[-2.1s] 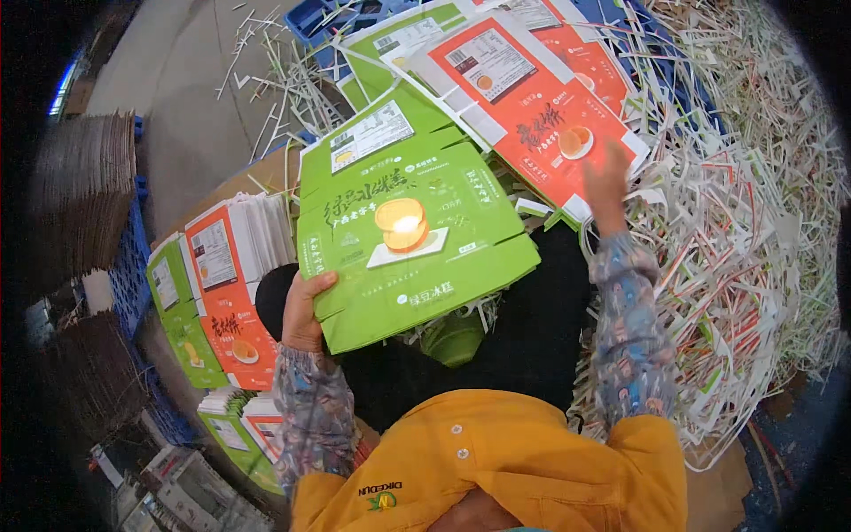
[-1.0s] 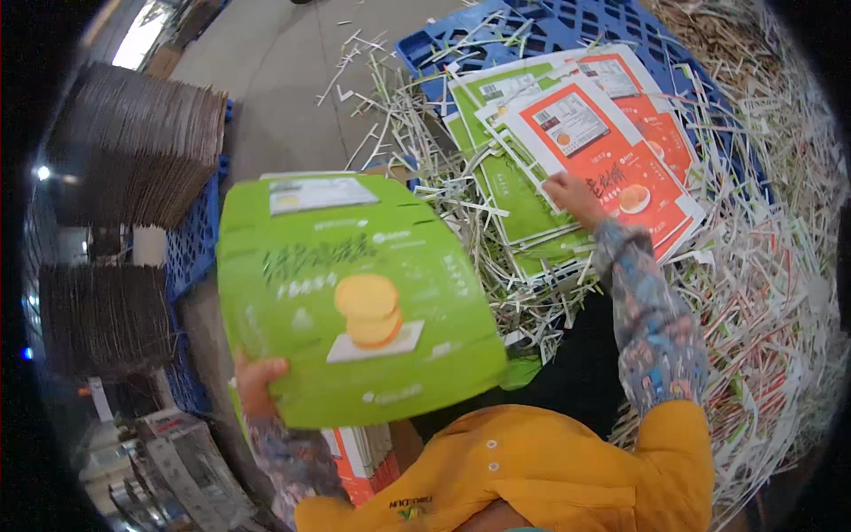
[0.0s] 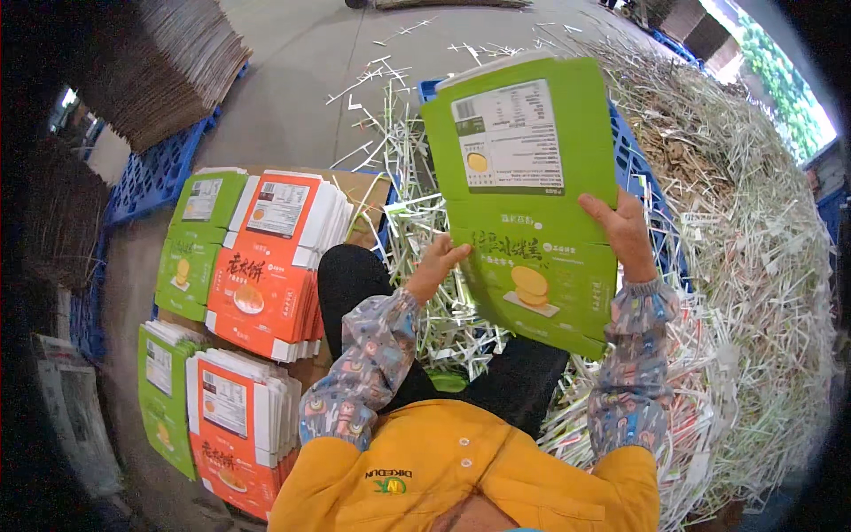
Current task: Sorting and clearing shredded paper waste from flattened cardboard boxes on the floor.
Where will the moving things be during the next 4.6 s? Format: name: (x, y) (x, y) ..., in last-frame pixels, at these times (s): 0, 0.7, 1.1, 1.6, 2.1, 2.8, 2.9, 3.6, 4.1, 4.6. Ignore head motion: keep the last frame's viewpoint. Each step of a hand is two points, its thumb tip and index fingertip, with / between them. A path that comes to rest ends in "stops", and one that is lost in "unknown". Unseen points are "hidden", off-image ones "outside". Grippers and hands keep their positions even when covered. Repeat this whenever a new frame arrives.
green flattened box bundle: (529, 206) (475, 233) (508, 169) (410, 157) (157, 212) (190, 248) (205, 230) (196, 233) stops
white paper strip: hidden hidden hidden hidden hidden hidden hidden hidden (178, 218) (133, 198)
left hand: (461, 244)/(459, 231) (439, 224)/(425, 194) (415, 238)/(400, 227) (346, 253)/(347, 237) (149, 298)/(147, 291) (192, 317)/(186, 314) (206, 295)/(199, 297) (172, 238)/(171, 236) (174, 225)/(175, 228) (143, 192)/(142, 193)
right hand: (588, 197)/(582, 190) (501, 238)/(506, 226) (546, 157)/(549, 149) (476, 121)/(472, 117) (218, 163)/(213, 171) (303, 237)/(305, 236) (301, 241)/(299, 230) (269, 271)/(260, 251) unknown

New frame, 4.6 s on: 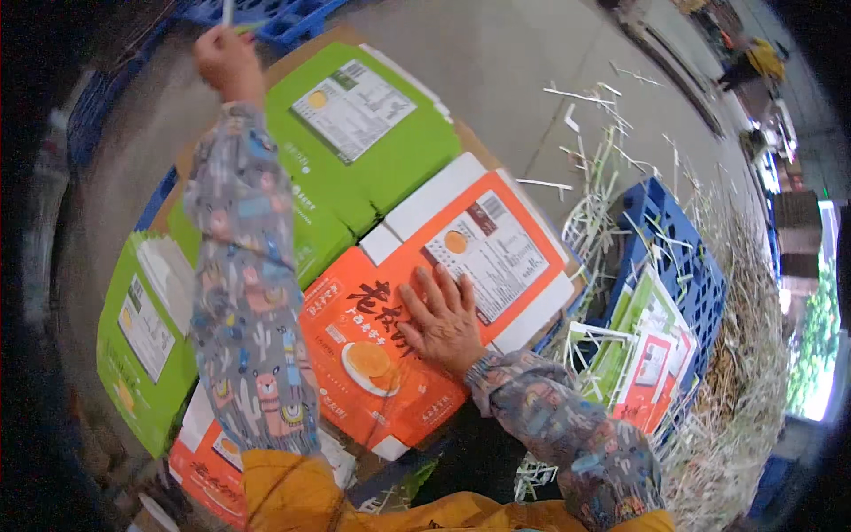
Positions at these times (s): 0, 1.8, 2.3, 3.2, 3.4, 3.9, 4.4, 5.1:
orange flattened box bundle: (646, 386) (635, 400) (612, 445) (611, 452) (611, 453) (606, 447) (604, 451) (607, 464)
green and white trim strips: hidden (644, 381) (610, 398) (602, 400) (607, 400) (596, 394) (605, 398) (609, 421)
left hand: (253, 18)/(249, 17) (589, 444)/(584, 439) (571, 455)/(572, 448) (570, 462)/(570, 454) (570, 462)/(574, 453) (567, 460)/(566, 455) (575, 470)/(572, 463) (580, 480)/(578, 468)
right hand: (406, 325)/(409, 286) (599, 459)/(611, 448) (584, 505)/(583, 502) (579, 499)/(574, 501) (593, 501)/(586, 502) (590, 492)/(591, 494) (601, 493)/(603, 491) (603, 516)/(603, 506)

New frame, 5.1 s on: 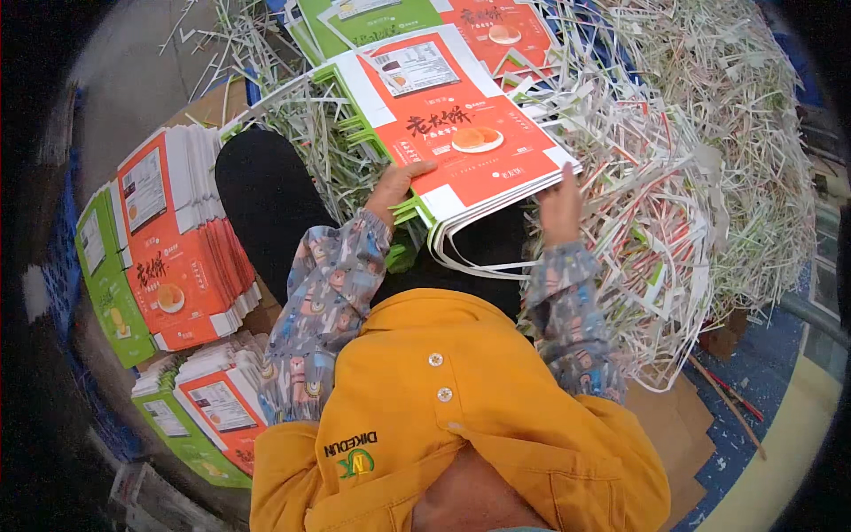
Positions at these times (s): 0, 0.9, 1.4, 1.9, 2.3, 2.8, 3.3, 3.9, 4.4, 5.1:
orange flattened box bundle: (449, 117) (466, 98) (465, 106) (471, 107) (467, 108) (467, 97) (468, 109) (490, 102) (555, 99) (588, 140)
white and orange trim strips: (499, 206) (523, 196) (519, 199) (524, 220) (546, 240) (575, 220) (557, 240) (557, 240) (557, 240) hidden
green and white trim strips: (332, 100) (334, 102) (341, 99) (343, 101) (344, 97) (343, 102) (335, 105) (368, 158) (358, 124) (332, 109)
left hand: (433, 163)/(433, 155) (456, 164)/(455, 146) (451, 166)/(449, 148) (450, 172)/(451, 150) (436, 152)/(447, 136) (442, 147)/(449, 138) (465, 163)/(470, 154) (418, 206)/(402, 203) (406, 122)/(405, 118) (379, 89)/(378, 67)
right hand: (573, 169)/(562, 159) (540, 171)/(517, 166) (534, 179)/(514, 192) (529, 196)/(515, 214) (558, 215)/(536, 226) (602, 168)/(610, 167) (529, 156)/(517, 151) (606, 141)/(600, 133) (625, 146)/(622, 134) (676, 282)/(680, 237)

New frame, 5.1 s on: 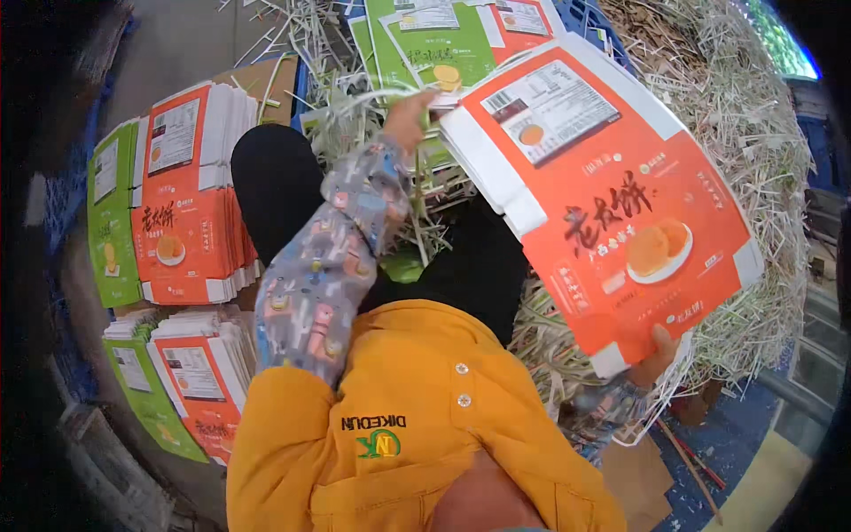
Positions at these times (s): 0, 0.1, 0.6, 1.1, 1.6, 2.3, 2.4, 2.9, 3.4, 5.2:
orange flattened box bundle: (605, 193) (605, 234) (517, 159) (495, 150) (489, 152) (457, 178) (455, 175) (447, 168) (434, 161) (468, 118)
green and white trim strips: (392, 113) (403, 67) (400, 69) (400, 69) (400, 69) (400, 69) (400, 69) (400, 69) (400, 69) hidden
left hand: (423, 106)/(427, 84) (397, 51)/(397, 40) (424, 152)/(439, 172) (458, 182)/(455, 165) (444, 191)/(439, 174) (404, 202)/(405, 186) (402, 198)/(401, 179) (403, 195)/(401, 165) (364, 175)/(367, 148) (421, 102)/(428, 84)
right hand: (664, 331)/(672, 293) (676, 337)/(676, 296) (544, 222)/(546, 207) (601, 213)/(587, 203) (623, 195)/(616, 191) (528, 215)/(521, 220) (530, 212)/(540, 211) (505, 167)/(514, 180) (522, 162)/(521, 168) (508, 102)/(512, 95)

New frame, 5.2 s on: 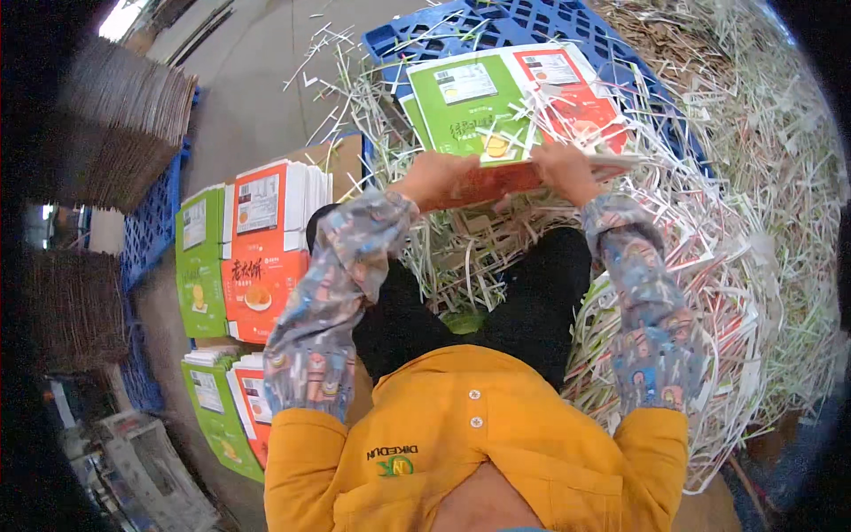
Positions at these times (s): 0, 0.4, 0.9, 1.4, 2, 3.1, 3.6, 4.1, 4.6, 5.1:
orange flattened box bundle: (512, 180) (511, 175) (461, 124) (227, 194) (264, 255) stops
left hand: (463, 173)/(467, 155) (444, 194)/(422, 170) (391, 188)/(381, 170) (224, 308)/(218, 301) (281, 327)/(269, 334) (487, 241)/(486, 242) (472, 240)/(473, 235) (458, 218)/(459, 217) (465, 214)/(465, 210) (466, 205)/(466, 200)
right hand: (541, 159)/(543, 152) (537, 166)/(536, 150) (543, 90)/(537, 76) (187, 65)/(153, 52) (505, 171)/(509, 163) (624, 258)/(628, 259) (522, 177)/(523, 177) (517, 201)/(513, 206) (522, 198)/(519, 201) (527, 191)/(523, 193)

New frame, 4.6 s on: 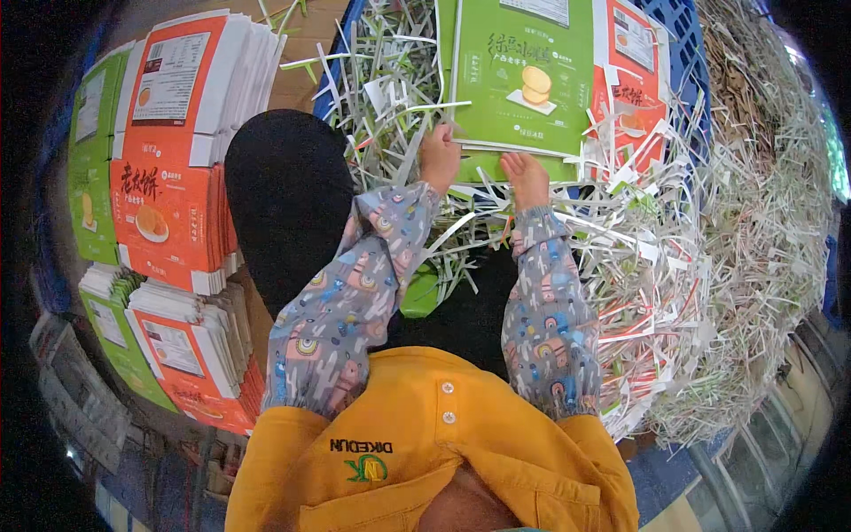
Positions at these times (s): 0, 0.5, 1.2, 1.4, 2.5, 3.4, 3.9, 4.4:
green and orange printed sheets: (578, 69) (577, 67) (573, 64) (576, 62) (583, 65) (572, 184) (599, 189) (619, 169)
left hand: (449, 142)/(451, 136) (460, 138)/(461, 130) (454, 140)/(461, 133) (459, 142)/(468, 129) (473, 142)/(483, 130) (428, 90)/(417, 90) (438, 127)/(423, 117) (421, 182)/(423, 167)
right hand: (525, 152)/(516, 151) (533, 146)/(526, 145) (530, 144)/(523, 142) (528, 145)/(523, 141) (543, 143)/(537, 140) (607, 291)/(598, 281) (599, 276)/(587, 268) (573, 244)/(566, 223)

